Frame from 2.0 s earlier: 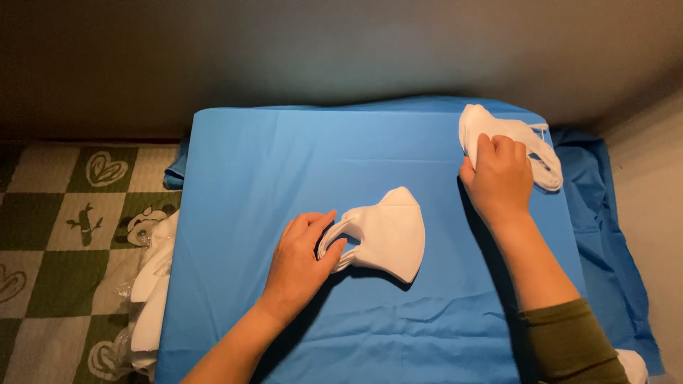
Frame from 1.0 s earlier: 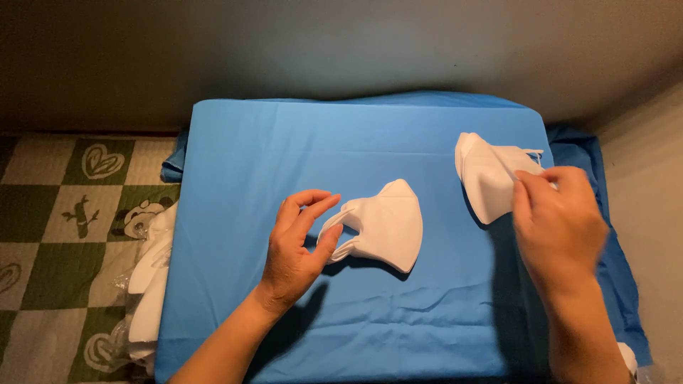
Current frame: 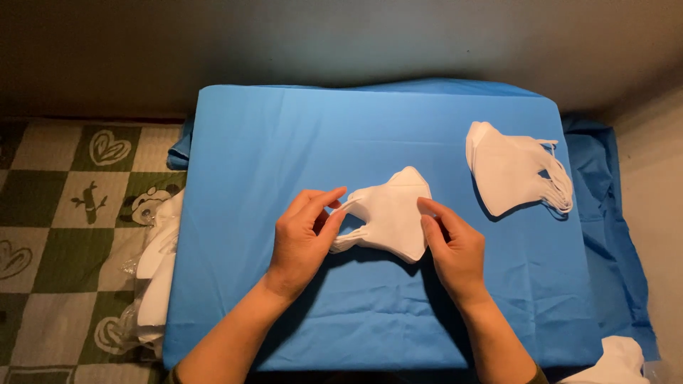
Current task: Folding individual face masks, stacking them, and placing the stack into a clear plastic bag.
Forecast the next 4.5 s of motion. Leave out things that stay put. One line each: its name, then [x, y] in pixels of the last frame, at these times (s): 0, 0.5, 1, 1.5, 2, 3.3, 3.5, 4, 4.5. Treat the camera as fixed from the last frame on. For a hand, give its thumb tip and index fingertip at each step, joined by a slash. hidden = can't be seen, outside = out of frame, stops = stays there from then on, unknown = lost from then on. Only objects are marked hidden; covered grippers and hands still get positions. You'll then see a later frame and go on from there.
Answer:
white face mask: hidden hidden hidden [514, 161] [514, 161] [402, 207] [401, 210] [394, 212] [395, 212]
right hand: [429, 218]/[424, 202] [425, 221]/[418, 203] [469, 198]/[492, 173] [482, 189]/[496, 176] [499, 184]/[501, 165] [437, 219]/[443, 183] [434, 221]/[436, 189] [426, 226]/[420, 202] [482, 185]/[508, 160]

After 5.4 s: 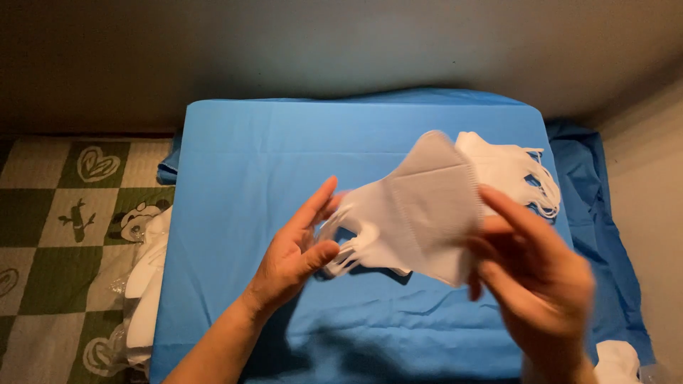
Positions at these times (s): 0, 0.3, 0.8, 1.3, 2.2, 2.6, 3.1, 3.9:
white face mask: [418, 211] [391, 219] [383, 225] [382, 226] [384, 227] [384, 227] hidden hidden
white face mask: hidden hidden hidden hidden [499, 171] [509, 169] [405, 210] [384, 229]
left hand: [334, 246]/[332, 183] [335, 226]/[339, 200] [333, 230]/[337, 205] [330, 232]/[343, 205] [340, 230]/[331, 199] [333, 224]/[329, 195] [341, 237]/[342, 200] [341, 239]/[343, 205]
right hand: [474, 256]/[488, 196] [428, 231]/[429, 200] [420, 236]/[417, 211] [418, 238]/[414, 216] [466, 204]/[488, 179] [531, 187]/[522, 179] [445, 236]/[453, 196] [419, 238]/[414, 216]

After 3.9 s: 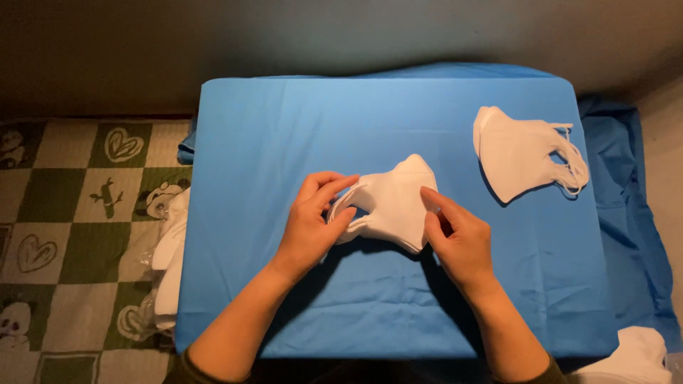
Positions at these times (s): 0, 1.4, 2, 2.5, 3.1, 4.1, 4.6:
white face mask: hidden hidden hidden [513, 143] [537, 161] [399, 201] [400, 200]
left hand: [352, 211]/[355, 178] [337, 205]/[364, 192] [352, 211]/[349, 175] [346, 204]/[348, 170] [330, 192]/[328, 158] [343, 209]/[347, 182] [352, 208]/[342, 178]
right hand: [432, 213]/[427, 190] [433, 212]/[420, 198] [494, 193]/[492, 178] [480, 178]/[496, 155] [570, 191]/[569, 184] [434, 213]/[428, 189] [487, 191]/[490, 169]

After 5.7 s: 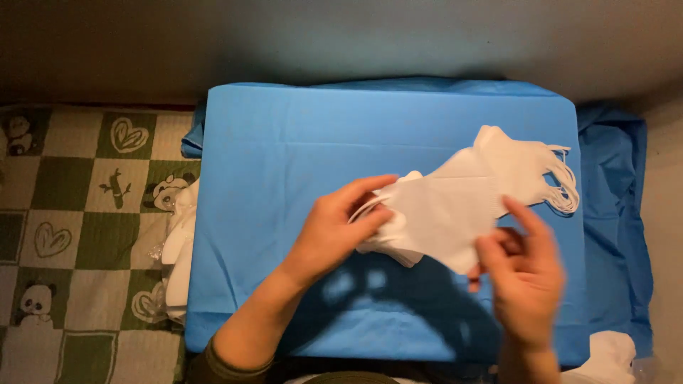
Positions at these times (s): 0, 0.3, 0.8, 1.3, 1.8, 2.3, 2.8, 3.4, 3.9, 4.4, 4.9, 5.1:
white face mask: [444, 210] [405, 220] [397, 220] [399, 218] [399, 218] hidden hidden hidden hidden hidden hidden hidden
white face mask: hidden hidden hidden [520, 167] [549, 169] [420, 214] [401, 218] [404, 217] [404, 217] hidden hidden hidden
white face mask: hidden hidden hidden hidden hidden hidden hidden [521, 170] [521, 165] [488, 189] [410, 218] [405, 217]
left hand: [387, 212]/[395, 182] [353, 206]/[362, 191] [346, 219]/[351, 196] [347, 206]/[336, 178] [353, 203]/[351, 174] [365, 201]/[373, 178] [352, 207]/[357, 188] [357, 218]/[347, 183] [373, 217]/[367, 183] [447, 209]/[422, 141] [352, 204]/[360, 190] [355, 213]/[359, 194]
right hand: [481, 241]/[508, 203] [435, 245]/[436, 219] [428, 237]/[421, 213] [476, 196]/[506, 175] [577, 197]/[571, 156] [450, 239]/[454, 208] [435, 236]/[432, 211] [483, 209]/[490, 189] [488, 190]/[506, 174] [532, 214]/[551, 187] [441, 240]/[438, 214] [439, 234]/[437, 209]

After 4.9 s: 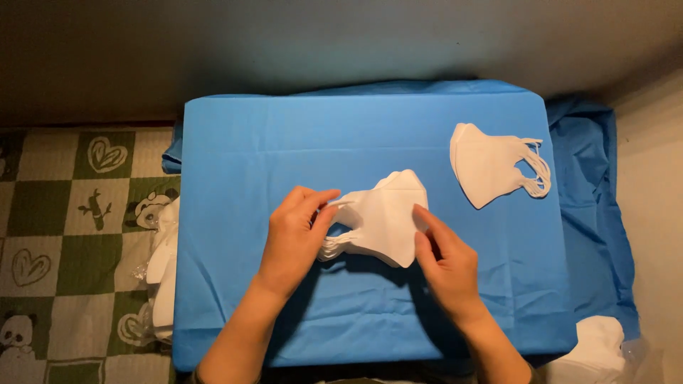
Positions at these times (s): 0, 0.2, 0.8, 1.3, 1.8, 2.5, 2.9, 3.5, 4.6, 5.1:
neat stack of white face masks: [382, 224] [382, 224] [382, 224] [382, 224] [382, 224] [382, 224] [381, 226] [359, 276] [361, 272] [365, 267]
white face mask: hidden hidden [494, 163] [491, 156] [479, 170] [383, 220] hidden hidden hidden hidden
left hand: [332, 208]/[339, 193] [336, 216]/[339, 197] [341, 224]/[328, 194] [362, 216]/[357, 182] [427, 195]/[396, 124] [344, 216]/[336, 189] [388, 224]/[369, 189] [354, 270]/[365, 239] [355, 273]/[368, 258] [319, 294]/[332, 246]
right hand: [422, 238]/[418, 212] [420, 231]/[417, 207] [452, 202]/[457, 183] [468, 182]/[477, 170] [522, 192]/[511, 185] [423, 229]/[425, 205] [400, 236]/[424, 205] [385, 291]/[406, 236] [368, 276]/[393, 225] [392, 269]/[389, 215]

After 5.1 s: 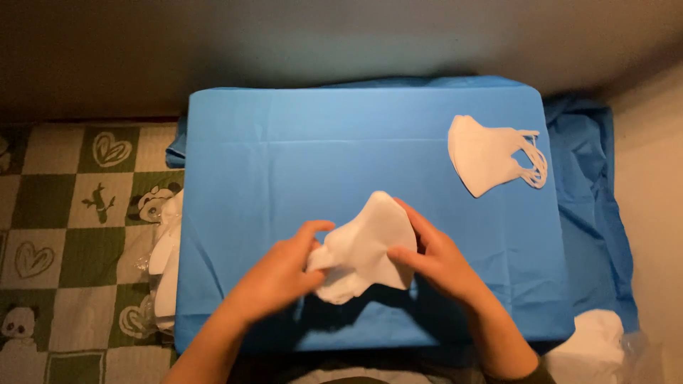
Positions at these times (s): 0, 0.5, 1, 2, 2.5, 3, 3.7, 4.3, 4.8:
neat stack of white face masks: [365, 247] [372, 242] [366, 232] [390, 251] [390, 251] [358, 230] [346, 238] [349, 220] [348, 224]
clear plastic bag: hidden hidden outside outside [395, 153] [341, 136] [351, 149] [362, 145] [349, 150]
left hand: [320, 276]/[332, 230] [335, 263]/[330, 234] [327, 255]/[320, 230] [352, 252]/[346, 203] [385, 226]/[342, 152] [321, 162]/[318, 137] [331, 184]/[333, 171] [335, 180]/[339, 164] [339, 187]/[301, 149]
right hand: [391, 250]/[388, 200] [570, 278]/[592, 257] [578, 376]/outside outside [412, 212]/[418, 176] [377, 233]/[409, 196] [367, 233]/[366, 200] [365, 214]/[357, 185] [366, 216]/[360, 195]

